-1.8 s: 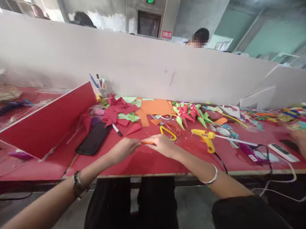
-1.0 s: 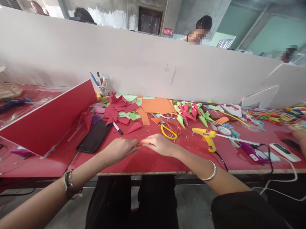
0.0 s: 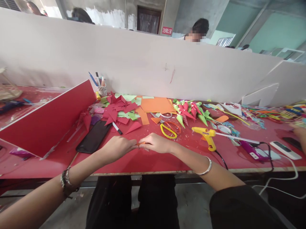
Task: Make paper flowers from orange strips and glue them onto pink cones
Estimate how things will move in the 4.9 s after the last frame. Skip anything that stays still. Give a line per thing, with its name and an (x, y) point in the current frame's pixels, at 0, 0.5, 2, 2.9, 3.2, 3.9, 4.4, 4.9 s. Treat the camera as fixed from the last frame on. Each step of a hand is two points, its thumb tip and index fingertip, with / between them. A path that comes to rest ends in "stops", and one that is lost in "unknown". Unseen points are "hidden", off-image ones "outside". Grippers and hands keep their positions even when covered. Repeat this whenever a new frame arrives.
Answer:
orange fringed paper piece: (142, 144) (138, 144) (140, 143) (131, 135) (137, 135) stops
orange fringed paper piece: (156, 120) (156, 120) (156, 120) (156, 120) (156, 120) (153, 128) (145, 140) (144, 148)
thin wooden stick: hidden hidden hidden (155, 124) (155, 116) (159, 124) (156, 134) (148, 147)
left hand: (137, 147)/(131, 150) (137, 141)/(133, 152) (138, 146)/(134, 149) (129, 138)/(126, 136) (132, 138)/(131, 137) (145, 144)/(140, 128) (138, 143)/(145, 136) (142, 152)/(139, 152)
right hand: (140, 146)/(142, 151) (140, 145)/(143, 145) (142, 144)/(143, 144) (165, 128)/(164, 130) (159, 122)/(158, 118) (153, 132)/(152, 129) (150, 139)/(147, 136) (150, 150)/(145, 149)

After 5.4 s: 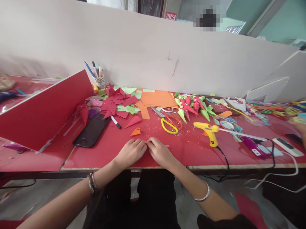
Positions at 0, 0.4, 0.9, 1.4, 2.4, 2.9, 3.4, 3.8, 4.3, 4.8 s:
orange fringed paper piece: (144, 143) (146, 143) (146, 142) (144, 135) (144, 116) (142, 121) (141, 122) (144, 123) (144, 121) (145, 121)
thin wooden stick: (157, 145) hidden hidden hidden (142, 124) (142, 128) (143, 127) (144, 128) (145, 125) (144, 125)
left hand: (143, 147)/(142, 149) (143, 148)/(141, 149) (142, 149)/(142, 147) (137, 140)/(140, 137) (145, 120)/(143, 128) (143, 125)/(138, 132) (142, 128)/(135, 133) (144, 130)/(141, 135) (143, 126)/(142, 132) (145, 125)/(142, 130)
right hand: (149, 146)/(144, 146) (148, 149)/(144, 150) (146, 149)/(145, 151) (146, 138)/(148, 140) (147, 122)/(149, 123) (145, 127)/(149, 129) (144, 129)/(148, 128) (147, 127)/(150, 131) (147, 126)/(148, 125) (149, 124)/(147, 126)

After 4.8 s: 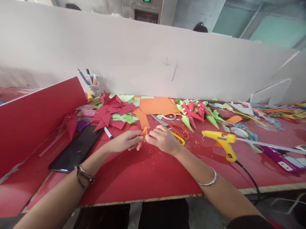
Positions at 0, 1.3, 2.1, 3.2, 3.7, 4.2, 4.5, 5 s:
left hand: (145, 138)/(141, 145) (143, 141)/(140, 141) (142, 136)/(137, 139) (142, 139)/(136, 142) (144, 133)/(137, 144) (144, 134)/(135, 146) (144, 133)/(135, 143) (143, 137)/(133, 142)
right hand: (150, 137)/(147, 139) (146, 139)/(145, 139) (150, 136)/(144, 133) (149, 138)/(145, 135) (149, 136)/(149, 135) (153, 132)/(152, 135) (152, 133)/(153, 134) (148, 137)/(154, 139)

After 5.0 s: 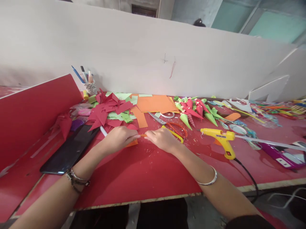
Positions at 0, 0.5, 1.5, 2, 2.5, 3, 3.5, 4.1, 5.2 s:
orange fringed paper piece: (131, 144) (131, 144) (131, 144) (131, 144) (131, 144) (131, 144) (132, 142) (141, 137) (145, 129)
orange fringed paper piece: (143, 135) (142, 135) (142, 133) (139, 128) (149, 141) (149, 141) (152, 143) stops
thin wooden stick: hidden hidden hidden (148, 127) (141, 122) (143, 124) (150, 125) stops
left hand: (140, 136)/(130, 141) (140, 132)/(131, 143) (140, 130)/(133, 142) (134, 129)/(134, 133) (131, 124)/(133, 123) (135, 140)/(138, 133) (130, 144)/(137, 138) (140, 135)/(142, 135) (140, 129)/(138, 129)
right hand: (146, 136)/(152, 138) (148, 134)/(152, 137) (147, 133)/(151, 135) (151, 129)/(152, 130) (154, 126)/(152, 126) (153, 128)/(149, 125) (152, 144)/(145, 143) (142, 145)/(146, 132) (147, 133)/(148, 133)

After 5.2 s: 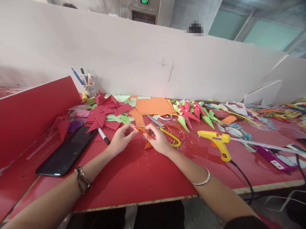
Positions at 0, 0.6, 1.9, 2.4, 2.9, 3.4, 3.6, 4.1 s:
orange fringed paper piece: (142, 131) (138, 135) (138, 135) (136, 133) (135, 131) (134, 134) (134, 134) (137, 135)
orange fringed paper piece: (148, 146) (148, 146) (148, 146) (148, 146) (148, 146) (149, 141) (144, 132) (142, 135)
left hand: (138, 130)/(136, 131) (135, 130)/(135, 130) (135, 137)/(142, 130) (133, 133)/(133, 133) (131, 131)/(131, 132) (131, 128)/(131, 126) (139, 136)/(138, 127) (137, 132)/(139, 129)
right hand: (145, 135)/(146, 135) (147, 141)/(145, 136) (145, 137)/(144, 135) (149, 133)/(149, 134) (150, 137)/(150, 137) (152, 137)/(153, 138) (152, 130)/(153, 132) (147, 138)/(147, 138)

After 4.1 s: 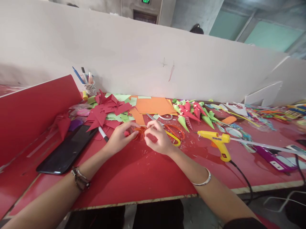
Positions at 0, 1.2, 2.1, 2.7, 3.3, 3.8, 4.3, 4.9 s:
orange fringed paper piece: (137, 134) (136, 134) (140, 141) (140, 136) (138, 134) (139, 135) (134, 137) (137, 135)
orange fringed paper piece: (142, 133) (141, 134) (143, 137) (144, 136) (140, 137) (141, 136) (145, 134) (151, 132)
left hand: (137, 131)/(140, 128) (141, 136)/(143, 130) (139, 134)/(141, 127) (141, 135)/(143, 131) (135, 134)/(138, 127) (137, 135)/(140, 130) (135, 131)/(135, 123) (136, 134)/(135, 133)
right hand: (147, 138)/(147, 137) (142, 139)/(139, 137) (145, 139)/(146, 141) (146, 135)/(147, 138) (142, 140)/(144, 134) (144, 137)/(144, 133) (151, 129)/(149, 131) (155, 128)/(152, 128)

